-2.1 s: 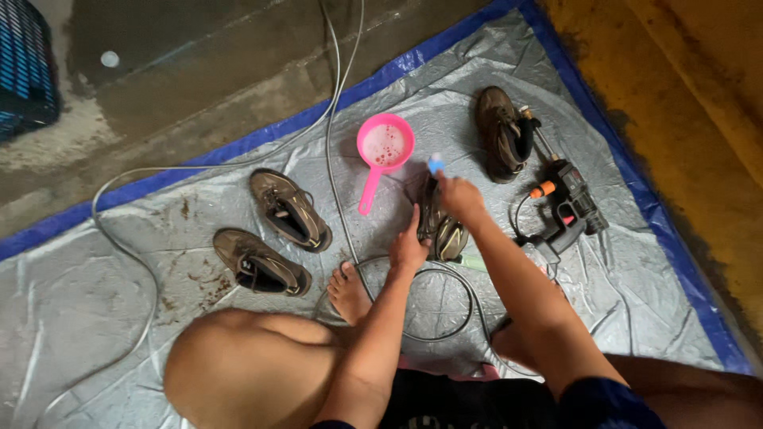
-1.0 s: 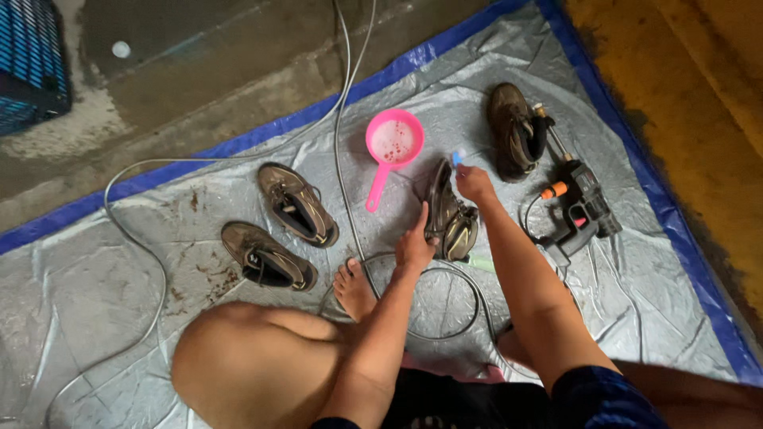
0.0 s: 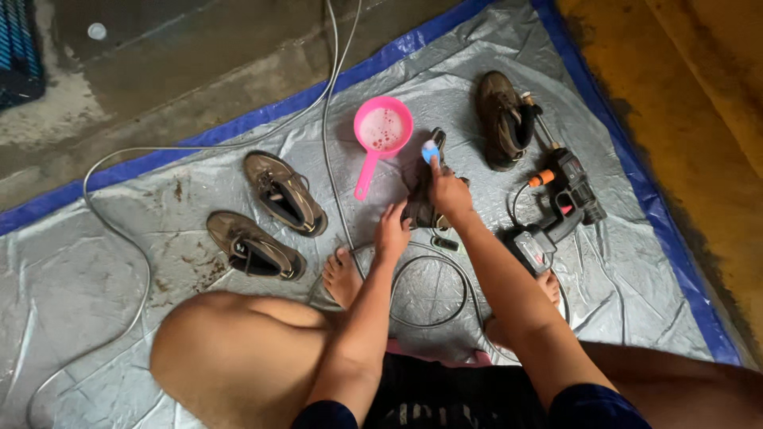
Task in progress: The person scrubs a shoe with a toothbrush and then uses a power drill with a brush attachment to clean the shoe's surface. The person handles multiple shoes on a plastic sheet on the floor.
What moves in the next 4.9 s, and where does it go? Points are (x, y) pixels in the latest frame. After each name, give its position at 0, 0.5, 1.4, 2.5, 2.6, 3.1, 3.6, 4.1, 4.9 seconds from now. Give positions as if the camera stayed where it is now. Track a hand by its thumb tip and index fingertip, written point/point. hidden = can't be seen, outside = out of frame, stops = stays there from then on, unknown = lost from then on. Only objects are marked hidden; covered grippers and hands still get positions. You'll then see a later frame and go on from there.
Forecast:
blue long-handled scrub brush: (433, 160) (434, 178) (421, 209) (439, 209) (438, 215) (441, 203) (443, 200) (444, 180) (438, 182)
left hand: (409, 220)/(407, 198) (407, 215)/(398, 202) (412, 215)/(408, 211) stops
right hand: (435, 184)/(434, 157) (443, 205)/(433, 174) (437, 224)/(417, 206) (452, 219)/(427, 202) (449, 220)/(425, 211) (452, 212)/(427, 201) (451, 210)/(433, 200) (455, 188)/(432, 174) (437, 188)/(428, 185)

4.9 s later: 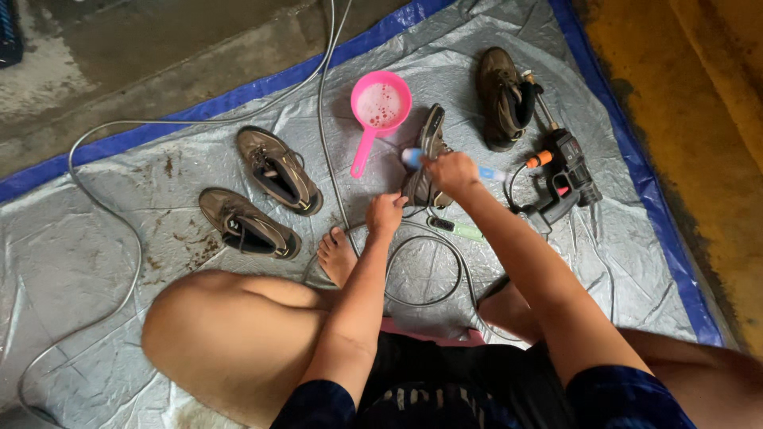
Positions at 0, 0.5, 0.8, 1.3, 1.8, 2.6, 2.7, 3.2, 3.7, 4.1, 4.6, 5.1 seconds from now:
brown lace-up shoe: (429, 157) (428, 156) (430, 156) (441, 156) (441, 156) (443, 153) (444, 153) (442, 156) (438, 155) (441, 150) (437, 146) (438, 121)
blue long-handled scrub brush: (436, 163) (432, 165) (434, 172) (447, 193) (445, 201) (452, 192) (451, 197) (442, 207) (449, 205) (479, 169) (476, 134) (436, 133)
left hand: (406, 197)/(402, 195) (406, 197)/(403, 194) (406, 197)/(404, 194) (398, 178)/(405, 176) (404, 171)/(407, 176) (408, 188)/(409, 176) (409, 188)/(410, 178) (406, 185)/(410, 178) (423, 181)/(409, 174) (428, 175)/(417, 175) (426, 142)/(421, 159) (437, 155)/(417, 122)
right hand: (435, 169)/(426, 167) (433, 170)/(438, 179) (437, 176)/(435, 179) (450, 197)/(431, 189) (451, 207)/(446, 206) (454, 199)/(437, 193) (453, 201)/(434, 196) (441, 214)/(419, 202) (449, 211)/(435, 206) (466, 190)/(476, 162) (452, 156)/(469, 120) (443, 153)/(426, 133)

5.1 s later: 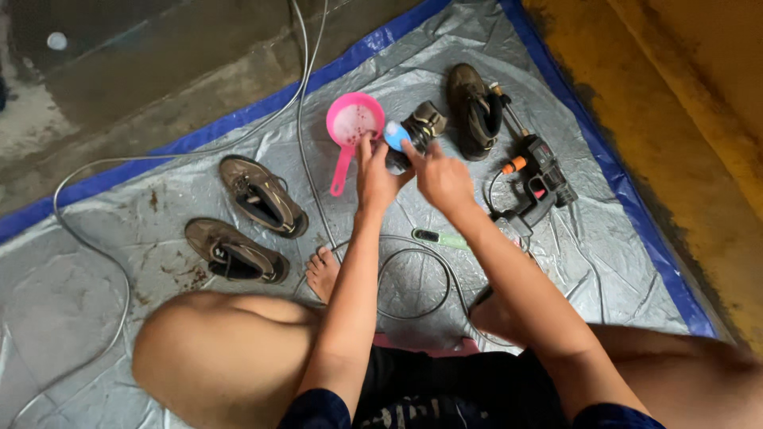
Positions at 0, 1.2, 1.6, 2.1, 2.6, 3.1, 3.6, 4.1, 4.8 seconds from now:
brown lace-up shoe: (412, 135) (399, 126) (396, 125) (398, 131) (393, 153) (416, 170) (423, 178) stops
blue long-handled scrub brush: (404, 144) (412, 157) (398, 145) (394, 152) (440, 177) (453, 187) (435, 195) (435, 195) (427, 194)
black cordless pressure washer gun: (542, 178) (542, 178) (542, 178) (542, 178) (542, 178) (542, 178) (542, 178) (544, 180) (565, 165)
left hand: (414, 166)/(392, 137) (401, 165)/(378, 125) (404, 163)/(375, 132) (406, 173)/(376, 145) (414, 192)/(368, 138) (421, 209)/(405, 182) (474, 209)/(474, 191) (502, 239)/(505, 218) (446, 202)/(448, 177)
right hand: (418, 164)/(400, 146) (425, 176)/(408, 160) (410, 164)/(396, 149) (403, 171)/(392, 156) (437, 195)/(443, 175) (440, 208)/(449, 184) (479, 203)/(493, 201) (519, 207)/(539, 214) (531, 175)/(541, 178)

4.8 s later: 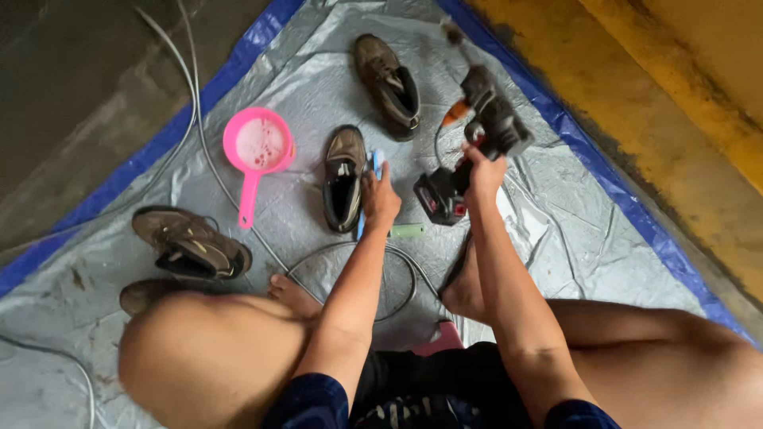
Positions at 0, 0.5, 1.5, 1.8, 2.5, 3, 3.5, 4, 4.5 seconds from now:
brown lace-up shoe: (345, 179) (345, 179) (345, 179) (345, 179) (345, 179) (345, 179) (356, 168) stops
blue long-handled scrub brush: (368, 191) (393, 194) (386, 196) (383, 203) (367, 197) stops
black cordless pressure washer gun: (486, 125) (417, 134) (512, 146) (502, 151) (507, 143) (492, 151) (482, 151) (477, 153) (474, 152)
small green brush with black bristles: (398, 231) (398, 231) (398, 231) (398, 231) (414, 211) (394, 190) (384, 207) stops
left hand: (391, 191)/(385, 165) (406, 194)/(385, 167) (397, 220)/(396, 193) (384, 210)/(384, 180) (408, 190)/(409, 181) (414, 224)/(417, 202) (380, 201)/(371, 173) (371, 206)/(367, 178) (371, 206)/(364, 178)
right hand: (459, 143)/(472, 142) (423, 167)/(452, 150) (501, 176)/(515, 148) (504, 173)/(529, 151) (502, 169)/(527, 147) (487, 176)/(507, 154) (473, 177)/(500, 159) (478, 179)/(501, 160) (474, 178)/(491, 152)

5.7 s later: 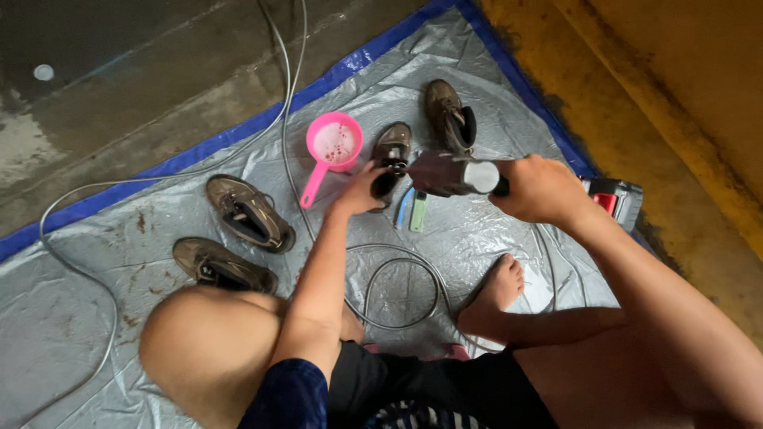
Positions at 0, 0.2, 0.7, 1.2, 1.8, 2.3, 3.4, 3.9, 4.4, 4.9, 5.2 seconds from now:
black cordless pressure washer gun: (489, 181) (494, 184) (545, 178) (550, 176) (556, 185) (556, 185) (522, 180) (519, 176) (524, 173) (535, 184) (535, 186)
left hand: (384, 207)/(393, 170) (402, 206)/(412, 176) (404, 203)/(410, 172) (398, 204)/(401, 152) (410, 208)/(419, 169) (409, 209)/(413, 165) (378, 197)/(376, 150) (378, 198)/(377, 152) (382, 198)/(381, 152) (393, 201)/(393, 156) (400, 202)/(404, 161)
right hand: (495, 197)/(499, 182) (508, 197)/(509, 188) (549, 203)/(567, 195) (550, 207)/(565, 194) (559, 209)/(594, 206) (554, 210)/(579, 204) (523, 205)/(538, 193) (519, 204)/(536, 192) (522, 202)/(541, 189) (537, 213)/(554, 199) (537, 208)/(557, 199)

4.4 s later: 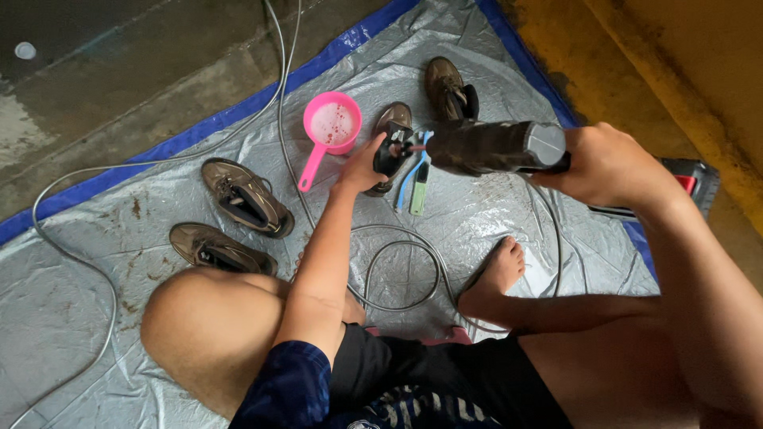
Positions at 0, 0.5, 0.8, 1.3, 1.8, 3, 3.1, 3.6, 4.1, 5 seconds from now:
brown lace-up shoe: (390, 147) (398, 145) (402, 143) (400, 143) (397, 143) (396, 130) (398, 110) (389, 107) (397, 109) (403, 152)
black cordless pressure washer gun: (536, 151) (548, 163) (547, 166) (519, 170) (449, 212) (440, 210) (448, 205) (444, 209) (446, 214) (482, 213)
left hand: (385, 181)/(384, 133) (397, 184)/(396, 137) (404, 185)/(407, 142) (406, 189)/(406, 139) (398, 185)/(395, 135) (388, 145)/(386, 149) (384, 134)/(384, 127) (386, 146)/(381, 122) (387, 146)/(382, 126) (385, 177)/(372, 138)
right hand: (534, 182)/(554, 168) (549, 193)/(567, 179) (548, 188)/(569, 178) (518, 198)/(535, 180) (473, 236)/(458, 209) (456, 223)/(447, 206) (465, 223)/(454, 201) (462, 231)/(454, 210) (467, 237)/(460, 214) (497, 237)/(481, 204)

